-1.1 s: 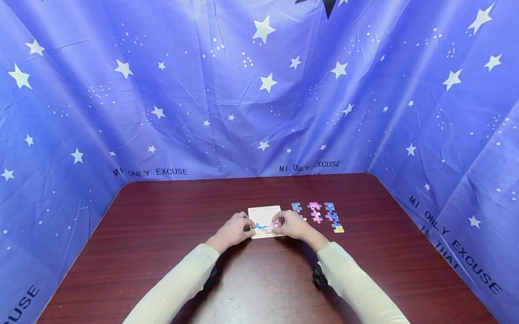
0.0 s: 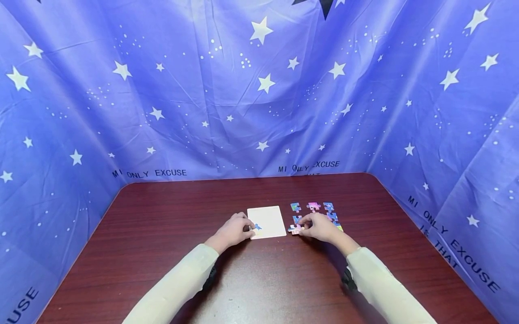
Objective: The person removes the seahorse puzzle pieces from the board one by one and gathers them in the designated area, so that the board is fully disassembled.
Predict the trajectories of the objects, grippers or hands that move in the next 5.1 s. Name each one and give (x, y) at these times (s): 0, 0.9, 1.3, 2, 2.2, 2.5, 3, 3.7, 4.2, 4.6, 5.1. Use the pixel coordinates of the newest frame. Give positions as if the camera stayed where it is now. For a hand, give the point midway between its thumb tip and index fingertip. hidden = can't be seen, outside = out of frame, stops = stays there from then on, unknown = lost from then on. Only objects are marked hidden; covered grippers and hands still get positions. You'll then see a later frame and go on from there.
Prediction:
pink and blue puzzle piece: (295, 229) (315, 231) (319, 230) stops
right hand: (303, 231) (323, 232) (328, 232) (328, 232) (328, 232) (326, 230) (308, 227) (283, 226) (266, 229) (263, 230) (262, 232)

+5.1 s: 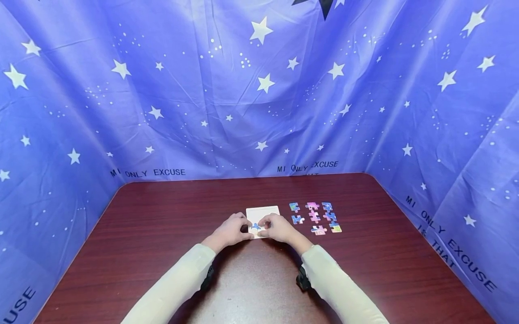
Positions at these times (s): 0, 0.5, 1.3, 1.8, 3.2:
blue and cream puzzle piece: (255, 229) (255, 227) (258, 225) (274, 227) (300, 229)
right hand: (261, 232) (261, 231) (263, 228) (280, 229) (307, 233)

